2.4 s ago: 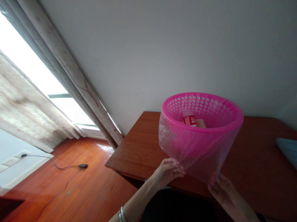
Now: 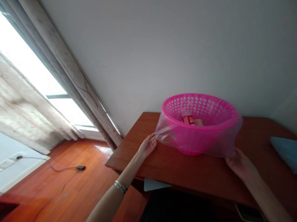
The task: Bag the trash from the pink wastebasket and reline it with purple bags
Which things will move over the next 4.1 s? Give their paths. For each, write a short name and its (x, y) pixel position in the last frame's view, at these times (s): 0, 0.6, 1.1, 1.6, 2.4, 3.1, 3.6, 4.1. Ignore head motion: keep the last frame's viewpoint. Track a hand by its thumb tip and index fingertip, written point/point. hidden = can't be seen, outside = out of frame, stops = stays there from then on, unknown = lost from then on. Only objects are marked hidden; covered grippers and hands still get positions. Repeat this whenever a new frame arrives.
translucent purple bag with trash: (199, 132) (202, 134) (206, 124) (202, 117) (202, 111) (203, 111) (198, 113) (197, 113)
left hand: (154, 134)/(156, 133) (164, 144)/(174, 142) (170, 129)/(184, 118) (177, 116)/(173, 105) (184, 93)/(180, 96) (165, 98)/(155, 101) (162, 103)/(167, 104) (157, 105)/(165, 101)
right hand: (231, 148)/(233, 145) (248, 151)/(234, 145) (278, 141)/(247, 123) (272, 124)/(247, 105) (227, 97)/(223, 100) (244, 100)/(252, 114) (242, 111)/(224, 107) (239, 110)/(229, 107)

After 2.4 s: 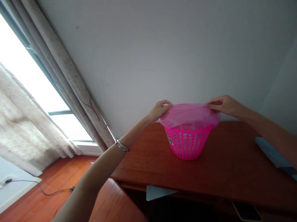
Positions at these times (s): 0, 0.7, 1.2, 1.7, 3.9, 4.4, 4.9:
left hand: (174, 106)/(172, 108) (161, 110)/(153, 113) (159, 114)/(163, 114) (155, 115)/(161, 112) unknown
right hand: (205, 107)/(204, 109) (218, 108)/(226, 118) (223, 117)/(210, 114) (222, 116)/(214, 113) (210, 111)/(201, 106) unknown

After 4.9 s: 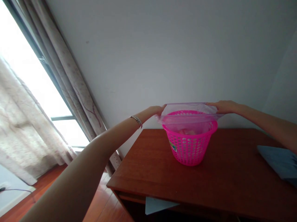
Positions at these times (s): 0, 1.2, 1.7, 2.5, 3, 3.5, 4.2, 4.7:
translucent purple bag with trash: (189, 120) (190, 110) (193, 110) (192, 111) (194, 109) (195, 109) (192, 108) (194, 113)
left hand: (159, 120)/(167, 103) (139, 104)/(141, 99) (165, 94)/(167, 92) (146, 111)/(148, 107) (148, 99)/(150, 99) (152, 105)/(154, 103) (152, 116)/(151, 109) (171, 97)/(176, 98)
right hand: (214, 113)/(206, 105) (288, 89)/(278, 88) (225, 87)/(223, 85) (244, 105)/(239, 101) (242, 84)/(241, 82) (257, 82)/(250, 83) (252, 103)/(238, 104) (228, 94)/(209, 95)

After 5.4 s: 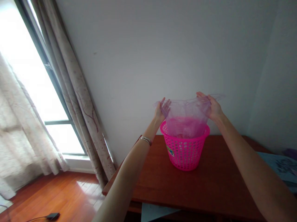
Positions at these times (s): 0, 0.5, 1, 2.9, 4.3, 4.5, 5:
translucent purple bag with trash: (187, 118) (188, 119) (187, 124) (214, 190) (185, 161) stops
left hand: (160, 102)/(165, 98) (158, 102)/(161, 103) (161, 101)/(160, 107) (143, 82)/(142, 96) (177, 109)/(178, 115) (179, 109)/(179, 114) (175, 104)/(177, 107)
right hand: (207, 95)/(200, 94) (219, 102)/(216, 96) (213, 103)/(218, 106) unknown

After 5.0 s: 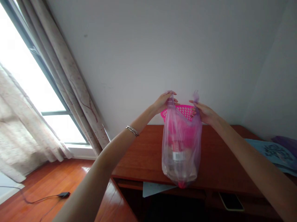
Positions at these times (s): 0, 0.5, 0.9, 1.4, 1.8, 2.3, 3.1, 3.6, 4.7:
left hand: (174, 92)/(176, 95) (158, 115)/(153, 111) (173, 115)/(173, 119) (171, 107)/(172, 113) (184, 113)/(180, 120) (184, 115)/(184, 120) (181, 119)/(177, 122) unknown
right hand: (192, 104)/(190, 102) (198, 103)/(197, 101) (197, 107)/(195, 104) (195, 109)/(193, 108) (185, 115)/(190, 116) (185, 118)/(188, 119) (185, 110)/(188, 113) (185, 115)/(185, 118) (186, 112)/(183, 115)

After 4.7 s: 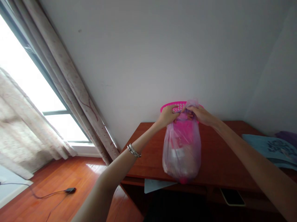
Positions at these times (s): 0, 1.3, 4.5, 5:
translucent purple bag with trash: (182, 147) (183, 147) (229, 113) (231, 115)
left hand: (179, 114)/(180, 108) (174, 104)/(171, 97) unknown
right hand: (186, 108)/(183, 112) (187, 109)/(180, 109) (235, 104)/(240, 103) (253, 146)/(253, 140)

